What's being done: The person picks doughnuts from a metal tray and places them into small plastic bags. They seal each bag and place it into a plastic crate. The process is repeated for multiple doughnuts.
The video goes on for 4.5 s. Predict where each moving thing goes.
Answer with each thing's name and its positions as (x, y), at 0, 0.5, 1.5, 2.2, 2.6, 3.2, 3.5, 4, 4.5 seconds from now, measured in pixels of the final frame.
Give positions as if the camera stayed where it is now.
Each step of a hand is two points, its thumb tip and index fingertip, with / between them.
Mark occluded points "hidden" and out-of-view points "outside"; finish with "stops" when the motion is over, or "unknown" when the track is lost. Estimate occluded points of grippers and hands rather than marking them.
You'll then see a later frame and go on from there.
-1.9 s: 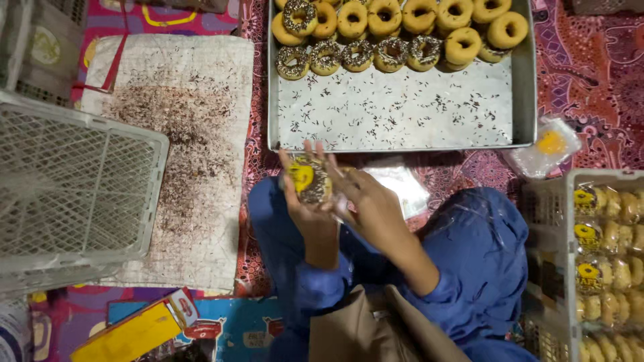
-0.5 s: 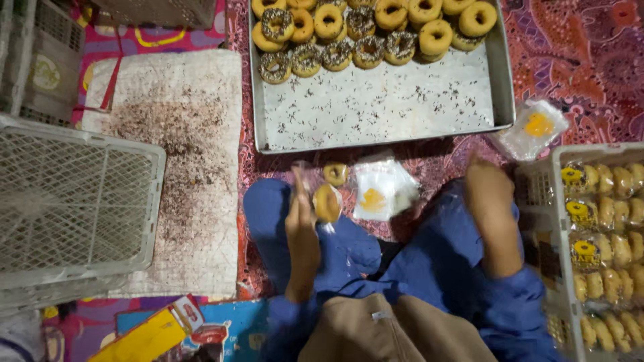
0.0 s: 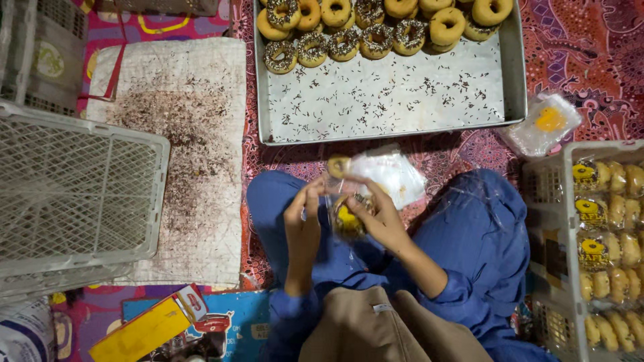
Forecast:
sprinkled doughnut in plastic bag: (350, 216) (306, 190) (338, 170) stops
chocolate sprinkle doughnut: (447, 25) (447, 25) (447, 25) (447, 25) (447, 25) (447, 25) (441, 26) (410, 141) (337, 151)
clear plastic bag with yellow logo: hidden hidden (373, 191) (399, 187) (405, 198) (383, 168) (323, 177) (335, 140) (332, 152)
clear plastic bag with yellow logo: hidden hidden hidden (423, 181) (476, 186) (525, 111) stops
left hand: (316, 190)/(311, 177) (276, 179)/(279, 183) (350, 166)/(334, 158) (424, 206)/(444, 176) (407, 192)/(404, 166) (367, 144)/(370, 144) (308, 155)/(308, 146) (313, 132)/(328, 115) (337, 153)/(337, 124)
right hand: (350, 199)/(347, 175) (327, 170)/(323, 172) (381, 184)/(381, 183) (424, 214)/(422, 201) (480, 215)/(476, 191) (405, 186)/(397, 166) (420, 27)/(454, 18) (409, 154)/(432, 128) (377, 187)/(382, 162)

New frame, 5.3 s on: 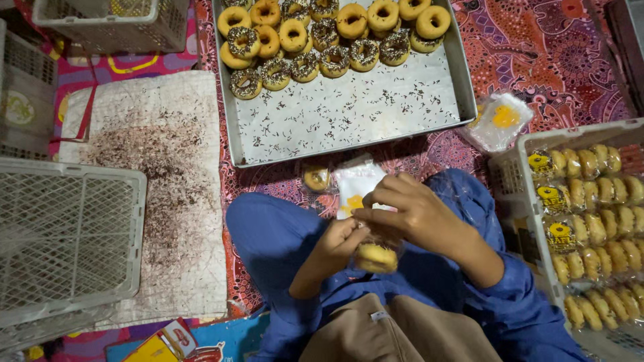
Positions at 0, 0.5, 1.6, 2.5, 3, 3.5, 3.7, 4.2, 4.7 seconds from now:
chocolate sprinkle doughnut: (376, 255) (374, 255) (334, 214) (295, 236) (317, 176) (319, 172) stops
chocolate sprinkle doughnut: (434, 21) (434, 21) (434, 21) (434, 21) (434, 21) (434, 21) (434, 21) (434, 21) (419, 30)
clear plastic bag with yellow logo: (375, 248) (372, 251) (334, 213) (295, 238) (317, 176) (319, 172) stops
clear plastic bag with yellow logo: hidden hidden hidden hidden (356, 196) (349, 198) (352, 188) (326, 159) (286, 172)
left hand: (368, 228)/(377, 231) (366, 243)/(378, 242) (309, 188)/(318, 190) (278, 237)/(274, 242) (308, 178)/(297, 178) (316, 176)/(311, 168) (351, 181)/(343, 170) (284, 158)/(298, 153) (259, 162)/(275, 154)
right hand: (374, 228)/(360, 210) (373, 243)/(353, 224) (338, 226)/(337, 203) (315, 236)/(316, 246) (387, 189)/(385, 180) (357, 191)/(360, 190) (364, 200)/(360, 193) (367, 168)/(354, 154) (415, 34)/(423, 20)

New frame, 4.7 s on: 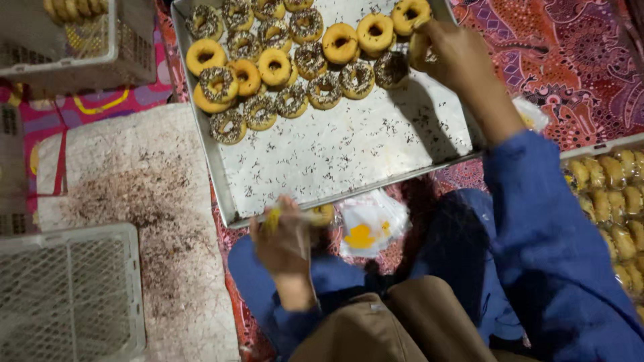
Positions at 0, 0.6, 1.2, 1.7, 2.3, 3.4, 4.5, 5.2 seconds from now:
sprinkled doughnut in plastic bag: (321, 206) (321, 206) (321, 206) (321, 206) (321, 206) (321, 206) (321, 206) (340, 217)
chocolate sprinkle doughnut: (321, 213) (321, 213) (321, 213) (321, 213) (321, 213) (321, 213) (491, 290) outside
chocolate sprinkle doughnut: (422, 48) (312, 234) (403, 342) (399, 318) (367, 279) (308, 277) (510, 312) outside
clear plastic bag with yellow logo: (321, 213) (321, 213) (321, 213) (321, 213) (321, 213) (321, 213) (491, 290) outside
clear plastic bag with yellow logo: (285, 229) (310, 236) (401, 342) (398, 321) (367, 290) (308, 278) (512, 313) outside
left hand: (254, 219)/(270, 208) (299, 233)/(302, 205) (389, 294)/(396, 283) (382, 311)/(380, 305) (360, 313)/(300, 273) (294, 278)/(291, 279) (479, 292)/(499, 271) (345, 234)/(348, 203)
right hand: (417, 54)/(425, 37) (351, 267)/(349, 250) (383, 307)/(380, 284) (408, 305)/(398, 291) (355, 293)/(362, 233) (339, 270)/(344, 264) (486, 332)/(523, 275) (611, 347)/outside

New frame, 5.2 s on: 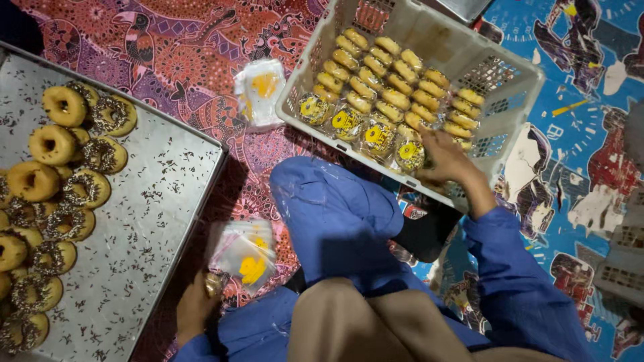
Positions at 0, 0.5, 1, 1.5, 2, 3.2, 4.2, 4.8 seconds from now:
sprinkled doughnut in plastic bag: (212, 284) (276, 292) (446, 175) (419, 164) stops
doughnut in plastic bag: (212, 288) (265, 300) (446, 166) hidden hidden hidden hidden hidden
chocolate sprinkle doughnut: (435, 151) (438, 182) hidden hidden hidden hidden hidden hidden
chocolate sprinkle doughnut: (430, 164) (433, 192) hidden hidden hidden hidden hidden hidden
chocolate sprinkle doughnut: (105, 156) (105, 156) (105, 156) (105, 156) (105, 156) (79, 164) outside outside
clear plastic bag with yellow logo: (435, 151) (438, 182) hidden hidden hidden hidden hidden hidden
clear plastic bag with yellow logo: (430, 164) (433, 192) hidden hidden hidden hidden hidden hidden
clear plastic bag with yellow logo: hidden hidden (243, 267) (243, 267) (242, 260) outside outside outside
left hand: (222, 295)/(200, 272) (281, 306)/(250, 269) (285, 250)/(277, 228) (229, 304)/(216, 301) (230, 279)/(212, 285) outside outside outside
right hand: (416, 171)/(420, 125) (327, 263)/(313, 231) (443, 190)/(455, 132) (313, 217)/(299, 208) (218, 263)/(217, 261) (76, 192)/(64, 160) outside outside

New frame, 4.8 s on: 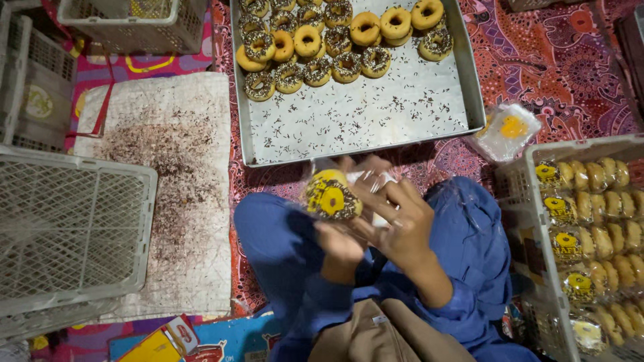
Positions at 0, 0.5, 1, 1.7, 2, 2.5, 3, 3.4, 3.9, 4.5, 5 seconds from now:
chocolate sprinkle doughnut: (333, 197) (356, 231) (373, 261) (329, 200) (339, 220) (326, 235) (300, 228) (324, 181) stops
chocolate sprinkle doughnut: (436, 44) (436, 44) (436, 44) (436, 44) (436, 44) (436, 44) (436, 44) (436, 44) (436, 44) (428, 55) (366, 195)
clear plastic bag with yellow logo: (331, 197) (356, 231) (372, 255) (327, 200) (336, 217) (327, 231) (301, 230) (324, 181) stops
clear plastic bag with yellow logo: hidden hidden hidden hidden hidden hidden (366, 205) (362, 207) (386, 182) (312, 204) (320, 180)
left hand: (328, 216)/(348, 174) (323, 194)/(327, 181) (365, 234)/(368, 229) (322, 211)/(296, 188) (318, 209)/(307, 195) (301, 204)/(302, 209) (286, 229)/(282, 232) (322, 186)/(313, 181) (396, 212)/(396, 198) (290, 197)/(300, 197) (297, 188)/(311, 174)
right hand: (354, 222)/(351, 190) (360, 232)/(352, 223) (366, 231)/(353, 211) (382, 221)/(375, 190) (343, 223)/(354, 166) (334, 192)/(332, 194) (328, 227)/(328, 233) (365, 198)/(364, 194) (385, 213)/(378, 194) (410, 65)/(447, 45) (369, 204)/(376, 171)

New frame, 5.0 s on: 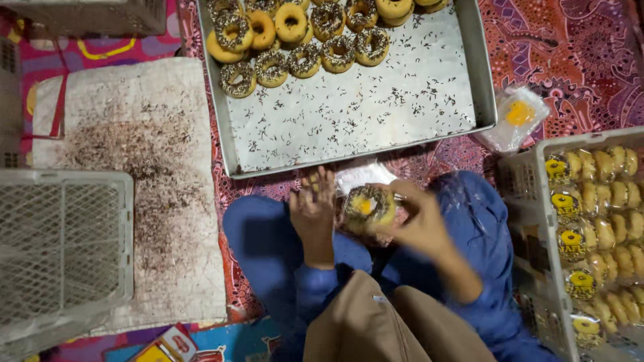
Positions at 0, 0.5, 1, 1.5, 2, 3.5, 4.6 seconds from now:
chocolate sprinkle doughnut: (368, 207) (303, 218) (378, 297) (348, 271) (332, 222) (317, 188) (318, 185)
clear plastic bag with yellow logo: (316, 187) (300, 212) (374, 281) (347, 261) (327, 224) (317, 188) (318, 185)
clear plastic bag with yellow logo: hidden hidden hidden (380, 235) (380, 235) (356, 215) (277, 196)
left hand: (291, 194)/(305, 178) (292, 209)/(295, 185) (365, 256)/(369, 256) (342, 251)/(342, 231) (324, 260)/(275, 225) (308, 185)/(298, 189) (243, 198)/(257, 184)
right hand: (373, 221)/(379, 183) (344, 247)/(341, 230) (365, 260)/(363, 246) (398, 216)/(398, 208) (337, 242)/(351, 189) (359, 210)/(358, 195) (361, 78)/(391, 51)

